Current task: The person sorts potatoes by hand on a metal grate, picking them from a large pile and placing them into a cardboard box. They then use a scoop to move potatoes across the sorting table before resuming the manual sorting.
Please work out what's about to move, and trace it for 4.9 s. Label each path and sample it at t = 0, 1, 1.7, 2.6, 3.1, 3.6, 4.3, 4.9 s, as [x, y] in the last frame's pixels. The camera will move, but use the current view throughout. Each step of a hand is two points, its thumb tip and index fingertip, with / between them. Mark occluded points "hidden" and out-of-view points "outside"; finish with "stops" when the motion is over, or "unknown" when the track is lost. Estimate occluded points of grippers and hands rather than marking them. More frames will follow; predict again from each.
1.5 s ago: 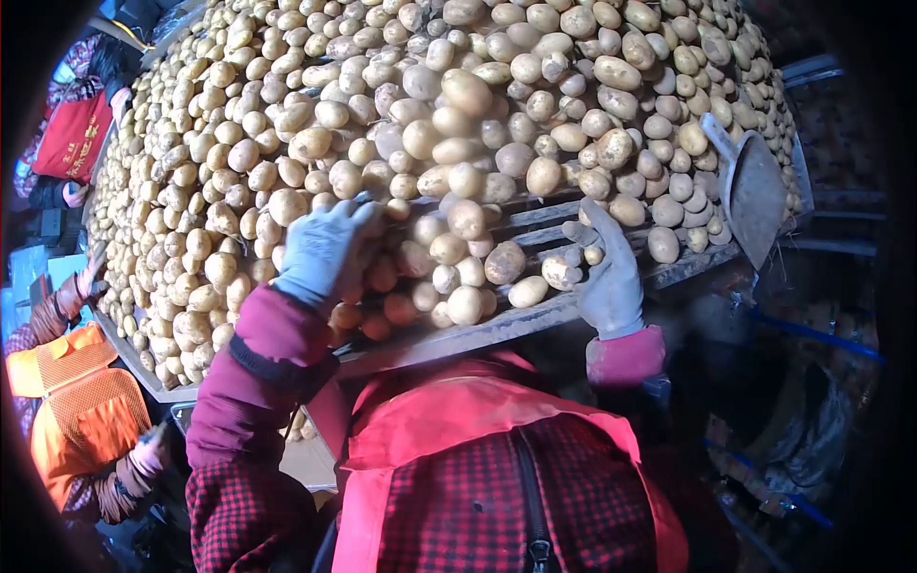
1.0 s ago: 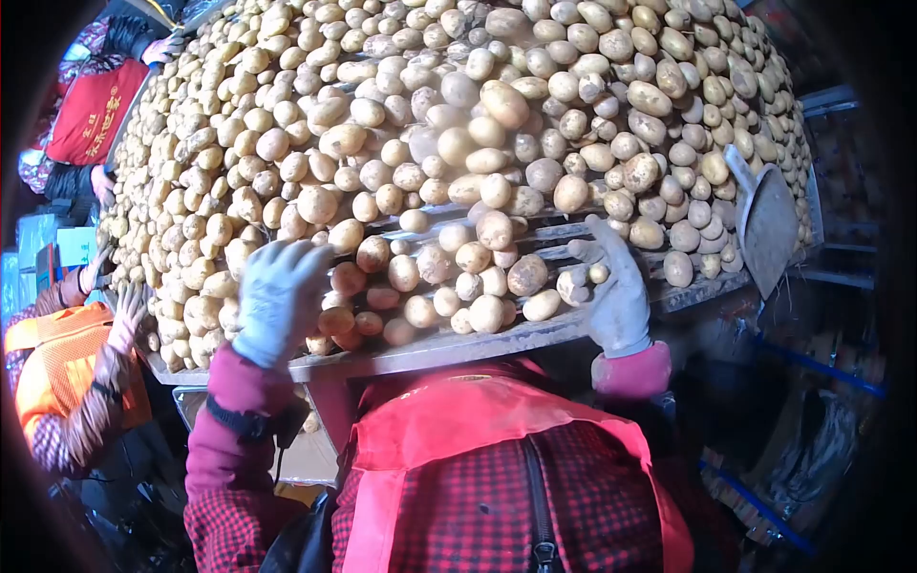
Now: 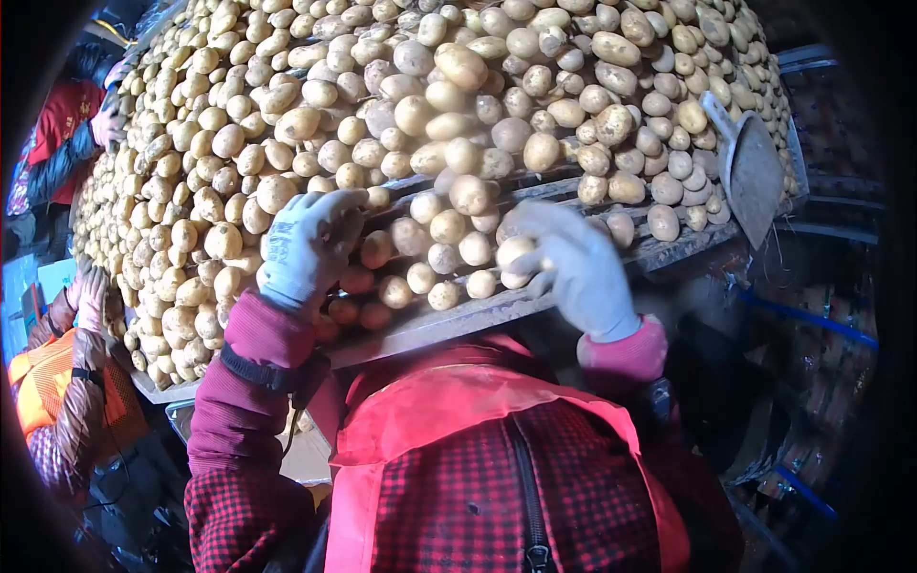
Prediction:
handful of small potatoes: [520, 256] [489, 239] [438, 202] [439, 206] [435, 209] [431, 206] [439, 193] [429, 192]
left hand: [357, 226]/[362, 196] [289, 205]/[288, 166] [241, 90]/[240, 81] [350, 192]/[349, 169] [349, 207]/[363, 179] [379, 190]/[392, 147] [381, 251]/[377, 236] [342, 92]/[337, 40]
right hand: [545, 241]/[521, 209] [520, 183]/[474, 171] [457, 144]/[403, 154] [453, 148]/[403, 157] [453, 142]/[398, 154] [451, 144]/[405, 143] [458, 139]/[415, 144] [419, 193]/[397, 151]

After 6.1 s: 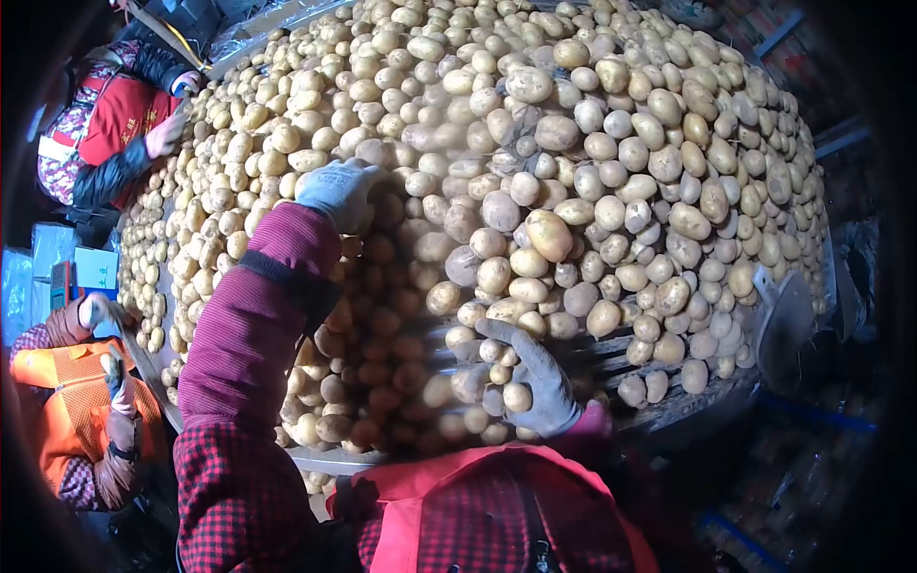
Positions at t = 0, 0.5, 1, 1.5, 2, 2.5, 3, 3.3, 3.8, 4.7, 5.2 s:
handful of small potatoes: [503, 377] [500, 377] [494, 377] [471, 408] [493, 367] [462, 414] [475, 405] [463, 405] [510, 383] [511, 381] [516, 391]
round pinkish potato: [372, 153] [353, 217] [333, 305] [304, 470] outside hidden hidden hidden hidden hidden hidden
large oval yellow potato: [549, 235] [549, 235] [549, 235] [549, 235] [549, 235] [549, 235] [549, 235] [549, 235] [549, 235] [432, 310] [485, 345]
left hand: [364, 203]/[387, 173] [370, 226]/[392, 196] [337, 343]/[304, 283] [309, 482]/[279, 463] outside outside [278, 480]/[248, 471] [380, 441]/[381, 414] [334, 312]/[329, 271] [409, 309]/[415, 274] [475, 353]/[495, 307]
right hand: [498, 360]/[472, 325] [497, 369]/[476, 325] [493, 373]/[474, 320] [461, 412]/[442, 348] [492, 344]/[462, 327] [456, 392]/[426, 367] [469, 374]/[438, 362] [453, 364]/[456, 380] [516, 348]/[483, 334] [519, 341]/[474, 342] [518, 338]/[475, 343]

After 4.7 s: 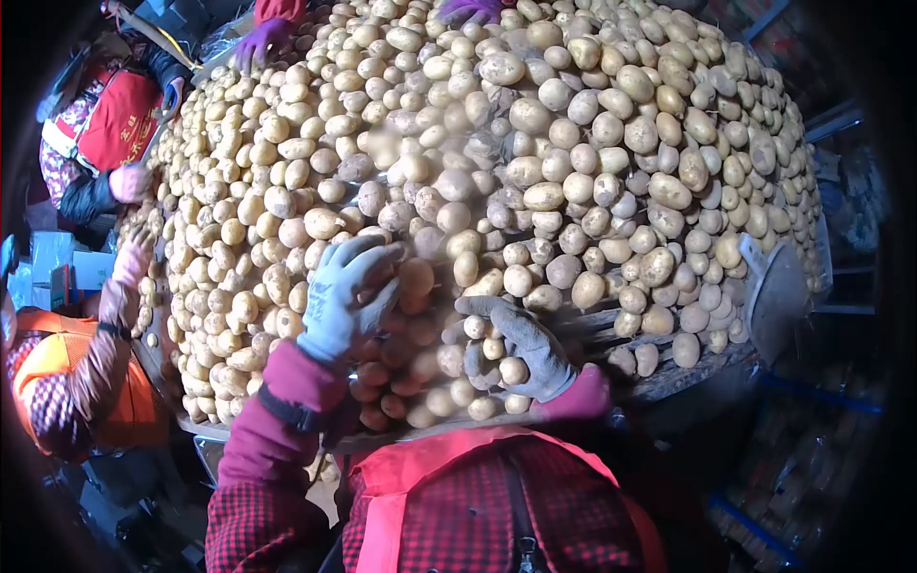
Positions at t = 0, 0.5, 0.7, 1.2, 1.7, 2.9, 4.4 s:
handful of small potatoes: [491, 348] [499, 360] [498, 366] [483, 386] [465, 387] [317, 469] hidden
large oval yellow potato: [414, 282] [463, 311] [454, 317] [432, 333] [332, 426] outside hidden
left hand: [392, 281]/[396, 246] [453, 318]/[470, 272] [456, 339]/[424, 252] [457, 356]/[423, 296] [348, 437]/[313, 402] [255, 565]/[252, 567] [280, 515]/[264, 508]
right hand: [498, 307]/[455, 311] [497, 305]/[458, 315] [495, 302]/[463, 316] [468, 337]/[445, 346] [453, 374]/[425, 353] [286, 454]/[290, 447] [245, 487]/[246, 468]

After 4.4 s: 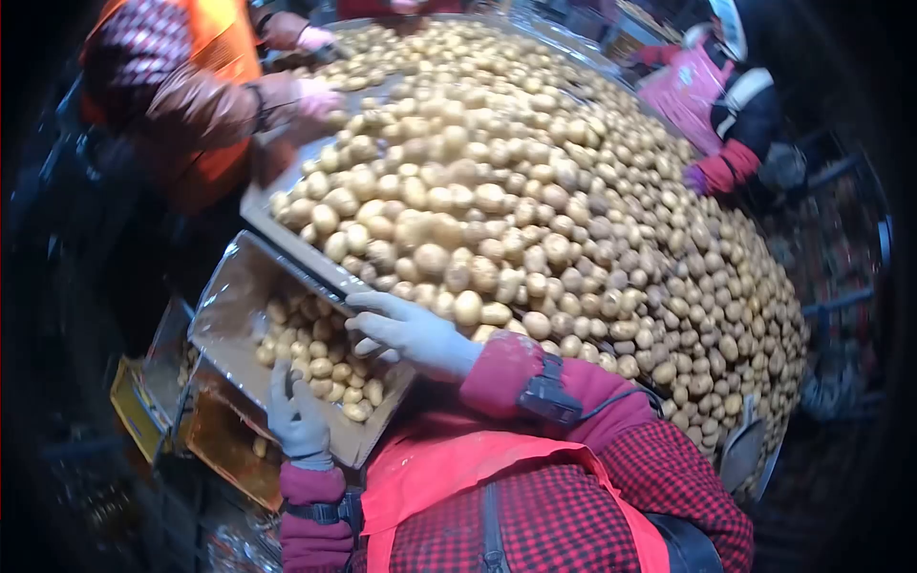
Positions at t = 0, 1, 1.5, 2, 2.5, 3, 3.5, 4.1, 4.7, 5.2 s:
round tan potato: hidden hidden hidden hidden hidden [600, 201] [573, 283] [571, 335] [525, 349] [575, 269]
left hand: [298, 383]/[282, 362] [494, 304]/[503, 264] [493, 306]/[505, 265] [493, 305]/[504, 266] [493, 303]/[504, 267] [492, 300]/[505, 265] [534, 316]/[535, 273] [596, 339]/[598, 315] [545, 312]/[554, 312] [504, 382]/[532, 354]
right hand: [360, 318]/[348, 305] [572, 356]/[609, 313] [552, 277]/[598, 243] [531, 214]/[559, 178] [541, 159]/[542, 139] [605, 202]/[611, 184] [607, 276]/[575, 270] [609, 327]/[581, 317] [543, 341]/[522, 330] [644, 272]/[655, 256]

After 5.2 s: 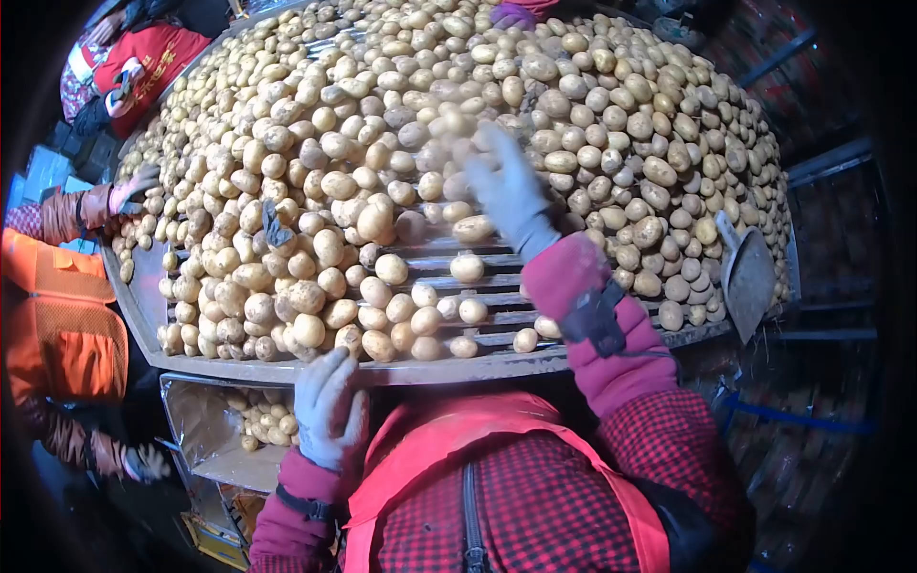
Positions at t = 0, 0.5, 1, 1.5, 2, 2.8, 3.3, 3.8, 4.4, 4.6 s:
handful of blemished potatoes: hidden hidden hidden hidden hidden [513, 171] [541, 195] [561, 203] [536, 212] [530, 214]
left hand: [357, 394]/[353, 361] [381, 332]/[378, 298] [377, 331]/[375, 297] [381, 332]/[376, 299] [378, 331]/[376, 300] [375, 318]/[379, 285] [472, 187]/[496, 161] [372, 121]/[373, 112] [446, 181]/[446, 180] [458, 166]/[463, 155]
right hand: [459, 165]/[473, 133] [405, 216]/[411, 177] [445, 188]/[460, 159] [460, 298]/[445, 265] [467, 198]/[455, 190] [533, 154]/[505, 154] [566, 176]/[541, 171] [590, 184]/[555, 163] [563, 184]/[523, 183] [555, 184]/[519, 181]

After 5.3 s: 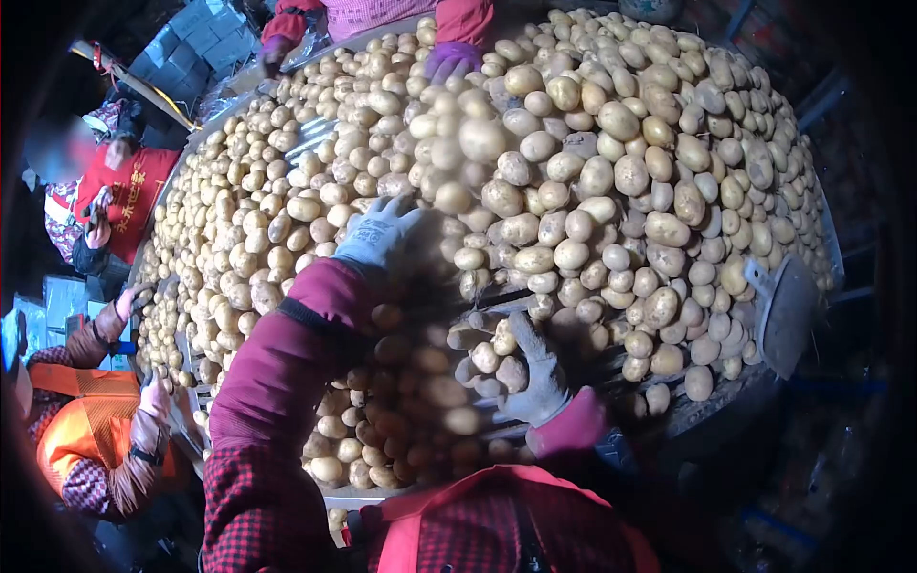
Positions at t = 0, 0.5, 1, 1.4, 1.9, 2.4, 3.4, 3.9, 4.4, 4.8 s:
left hand: [427, 258]/[428, 209] [390, 318]/[374, 314] [390, 266]/[397, 215] [382, 243]/[379, 208] [330, 218]/[339, 190] [286, 204]/[273, 180] [466, 345]/[475, 304] [408, 203]/[410, 154] [367, 249]/[366, 223] [392, 203]/[379, 191]
right hand: [521, 315]/[478, 324] [498, 355]/[488, 318] [518, 321]/[486, 317] [532, 309]/[487, 314] [534, 317]/[497, 319] [528, 319]/[498, 316] [532, 313]/[485, 311] [541, 305]/[491, 304] [536, 312]/[492, 310] [536, 313]/[494, 310]

